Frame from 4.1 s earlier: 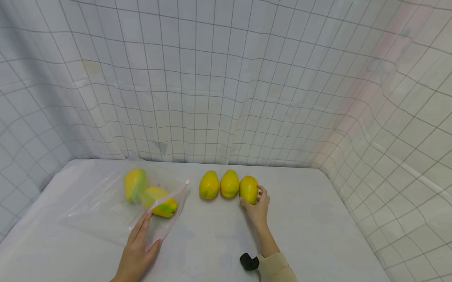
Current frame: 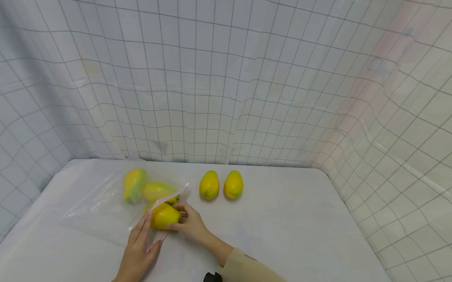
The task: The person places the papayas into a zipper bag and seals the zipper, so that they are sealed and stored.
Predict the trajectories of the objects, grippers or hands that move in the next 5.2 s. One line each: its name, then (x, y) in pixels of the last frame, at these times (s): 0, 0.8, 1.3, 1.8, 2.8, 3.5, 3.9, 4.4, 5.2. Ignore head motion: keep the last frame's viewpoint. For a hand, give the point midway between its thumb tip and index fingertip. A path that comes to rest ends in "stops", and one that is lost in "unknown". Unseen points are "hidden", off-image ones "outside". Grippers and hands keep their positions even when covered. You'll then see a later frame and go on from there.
yellow papaya: (162, 215) (156, 211) (151, 208) stops
right hand: (163, 215) (162, 213) (158, 210) (157, 210) (219, 181) (228, 184) (228, 184) (227, 184) (231, 182)

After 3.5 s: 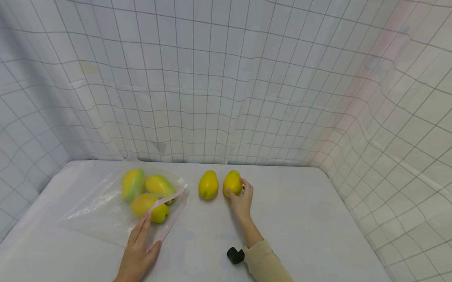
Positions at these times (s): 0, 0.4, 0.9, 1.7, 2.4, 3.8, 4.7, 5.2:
yellow papaya: (150, 208) (150, 208) (150, 208) (150, 208) (150, 208) (150, 208) (132, 200) (126, 197)
yellow papaya: (232, 184) (232, 184) (233, 183) (234, 182) (225, 179) (181, 217) (166, 214) (159, 210)
yellow-green papaya: (160, 188) (160, 188) (160, 188) (160, 188) (160, 188) (160, 188) (153, 185) (148, 182)
yellow-green papaya: (133, 185) (133, 185) (133, 185) (133, 185) (133, 185) (133, 185) (126, 177) (123, 173)
right hand: (227, 184) (227, 184) (226, 184) (230, 182) (223, 181) (179, 215) (165, 212) (160, 209)

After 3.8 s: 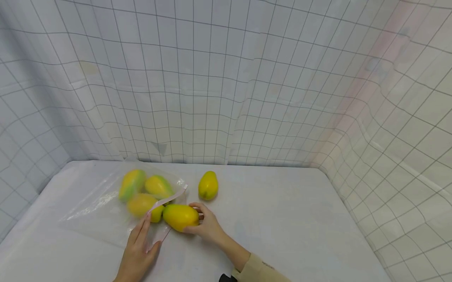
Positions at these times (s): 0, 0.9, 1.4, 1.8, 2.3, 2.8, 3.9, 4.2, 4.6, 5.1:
yellow papaya: (145, 208) (132, 201) (126, 198) (121, 198) (119, 199) (115, 199) stops
yellow papaya: (181, 218) (166, 215) (159, 211) (154, 209) (151, 208) (146, 209) stops
yellow-green papaya: (159, 188) (153, 185) (148, 183) stops
yellow-green papaya: (132, 185) (126, 178) (123, 174) stops
right hand: (178, 216) (164, 212) (160, 209) (160, 209) (159, 207) (154, 210) (192, 186) (199, 184) stops

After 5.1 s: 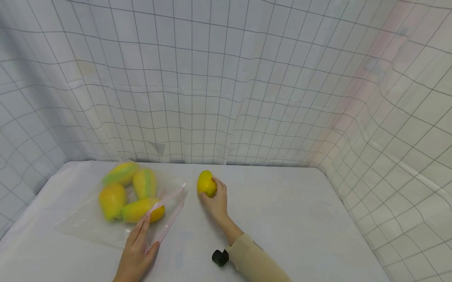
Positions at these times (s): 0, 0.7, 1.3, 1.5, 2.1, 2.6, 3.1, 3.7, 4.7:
yellow papaya: (112, 201) (112, 201) (112, 201) (112, 201) (112, 201) (112, 201) (112, 202) (109, 200) (101, 199)
yellow papaya: (143, 211) (143, 211) (143, 211) (143, 211) (143, 211) (143, 211) (135, 212) (129, 212) (117, 213)
yellow papaya: (207, 184) (208, 183) (205, 184) (201, 189) (186, 209) (175, 218) (167, 225) (161, 223) (147, 219)
right hand: (200, 185) (201, 183) (201, 184) (199, 188) (186, 206) (176, 214) (164, 219) (158, 217) (154, 210)

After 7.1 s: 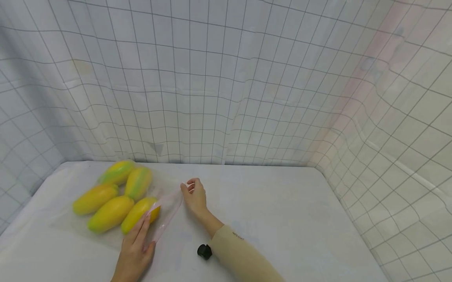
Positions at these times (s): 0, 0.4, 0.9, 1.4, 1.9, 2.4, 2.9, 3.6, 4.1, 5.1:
yellow papaya: (95, 200) (95, 200) (95, 200) (95, 200) (95, 200) (95, 200) (95, 200) (95, 200) (97, 201) (98, 209)
yellow papaya: (141, 215) (141, 215) (141, 215) (141, 215) (141, 215) (141, 215) (141, 215) (141, 215) (156, 205) (155, 213)
left hand: (146, 227) (147, 227) (150, 222) (153, 184) (169, 175) (174, 180) (173, 181) (172, 175) (170, 171) (166, 166)
right hand: (177, 185) (176, 187) (176, 187) (176, 188) (176, 187) (177, 188) (175, 185) (169, 196) (164, 207) (153, 239)

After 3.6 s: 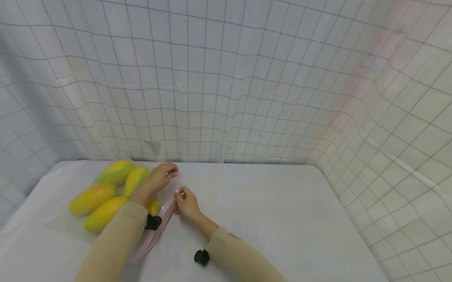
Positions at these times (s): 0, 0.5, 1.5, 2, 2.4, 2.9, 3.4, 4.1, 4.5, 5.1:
yellow papaya: (93, 199) (94, 201) (95, 210) stops
yellow papaya: (105, 214) (107, 216) (105, 222) (105, 223) (107, 227) stops
yellow papaya: (153, 208) (153, 208) (152, 215) (153, 215) (151, 219) stops
left hand: (170, 174) (168, 170) (164, 165) (163, 164) (163, 164) (164, 165) (164, 165) (157, 163) (115, 162) (86, 185)
right hand: (168, 195) (162, 207) (151, 239) (150, 252) (150, 255) (151, 254) (167, 200) stops

